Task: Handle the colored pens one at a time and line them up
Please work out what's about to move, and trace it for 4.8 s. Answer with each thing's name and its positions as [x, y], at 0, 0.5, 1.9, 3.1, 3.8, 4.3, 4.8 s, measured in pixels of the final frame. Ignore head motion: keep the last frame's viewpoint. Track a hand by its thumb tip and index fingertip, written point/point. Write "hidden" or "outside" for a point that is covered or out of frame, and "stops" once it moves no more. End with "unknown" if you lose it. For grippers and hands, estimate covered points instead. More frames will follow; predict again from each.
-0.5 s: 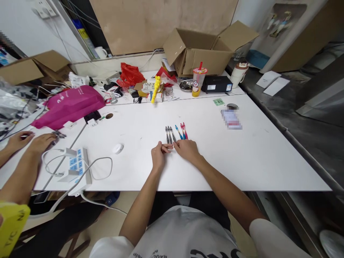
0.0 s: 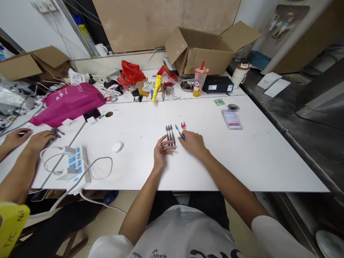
blue pen: [180, 133] [177, 130] [170, 145] [163, 142] [162, 141] [174, 143] [174, 143]
left hand: [162, 143]/[168, 137] [165, 141]/[166, 138] [170, 142]/[168, 143] [161, 139]/[159, 137] [160, 139]/[156, 136] [169, 142]/[167, 141] [167, 141]/[164, 141]
right hand: [179, 138]/[182, 139] [181, 136]/[181, 138] [179, 149]/[178, 145] [191, 142]/[190, 139] [186, 143]/[187, 146] [184, 145]/[183, 147] [183, 147]/[182, 145]

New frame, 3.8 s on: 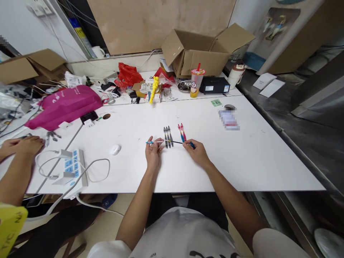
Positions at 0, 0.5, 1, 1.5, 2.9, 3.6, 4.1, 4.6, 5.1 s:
blue pen: [159, 143] [171, 145] [171, 145] [173, 146] [168, 146] [168, 148] [168, 147] [174, 135] [173, 135]
left hand: [157, 141]/[153, 138] [166, 143]/[164, 143] [164, 143]/[161, 142] [169, 145]/[167, 144] [166, 144]/[165, 144] [163, 143]/[158, 138] [167, 145]/[160, 135] [161, 142]/[166, 149] [159, 143]/[165, 155]
right hand: [183, 145]/[184, 147] [182, 146]/[180, 149] [180, 148]/[179, 147] [179, 150]/[178, 147] [179, 149]/[179, 153] [180, 148]/[178, 152] [175, 158]/[181, 164] [174, 143]/[178, 149] [181, 137]/[184, 138]

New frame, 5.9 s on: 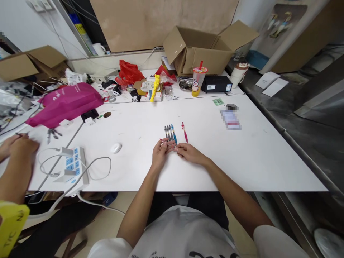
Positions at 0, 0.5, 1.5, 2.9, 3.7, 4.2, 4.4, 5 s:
left hand: [166, 142]/[168, 140] [165, 141]/[165, 142] [161, 139]/[161, 142] [155, 139]/[156, 139] [162, 140]/[163, 142] [163, 141]/[163, 142] [164, 141]/[164, 142] [167, 142]/[166, 142]
right hand: [175, 149]/[176, 154] [178, 149]/[178, 149] [179, 149]/[178, 146] [184, 144]/[184, 146] [181, 146]/[180, 146] [181, 149]/[179, 147] [181, 149]/[178, 145] [181, 147]/[180, 146]

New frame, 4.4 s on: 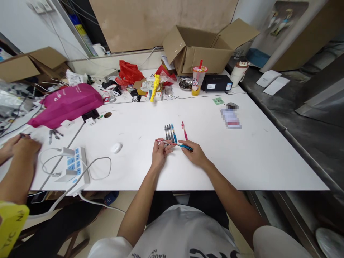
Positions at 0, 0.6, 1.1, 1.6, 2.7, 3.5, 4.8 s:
pink pen with blue grip: [174, 144] [172, 143] [170, 144] [169, 144] [169, 148] [170, 150] [177, 133]
left hand: [164, 141]/[164, 141] [167, 141]/[166, 141] [166, 141]/[165, 142] [166, 141]/[165, 142] [166, 142]/[161, 135] [168, 143]/[164, 138] [164, 140]/[164, 151]
right hand: [181, 148]/[178, 144] [181, 146]/[180, 146] [180, 147]/[180, 149] [180, 147]/[181, 152] [180, 148]/[181, 153] [178, 151]/[181, 156] [183, 135]/[186, 140]

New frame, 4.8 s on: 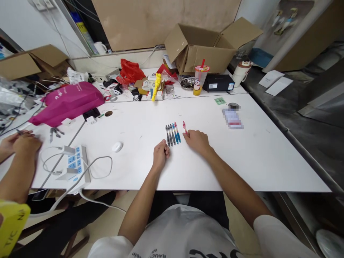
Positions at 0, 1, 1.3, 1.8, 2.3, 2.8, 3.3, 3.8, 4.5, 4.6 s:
pink pen: [185, 128] [174, 146] [174, 145] [176, 145] [176, 146] [173, 144] [166, 142] stops
left hand: [165, 139]/[165, 150] [169, 141]/[170, 142] [168, 140]/[169, 141] [167, 139]/[168, 141] [165, 139]/[166, 142] [162, 138]/[162, 142] [154, 138]/[156, 142] stops
right hand: [184, 134]/[187, 140] [179, 149]/[178, 153] [181, 147]/[179, 146] [180, 148]/[179, 143] [180, 149]/[179, 148] [181, 147]/[179, 145] [189, 143]/[190, 142] [189, 144]/[188, 140] stops

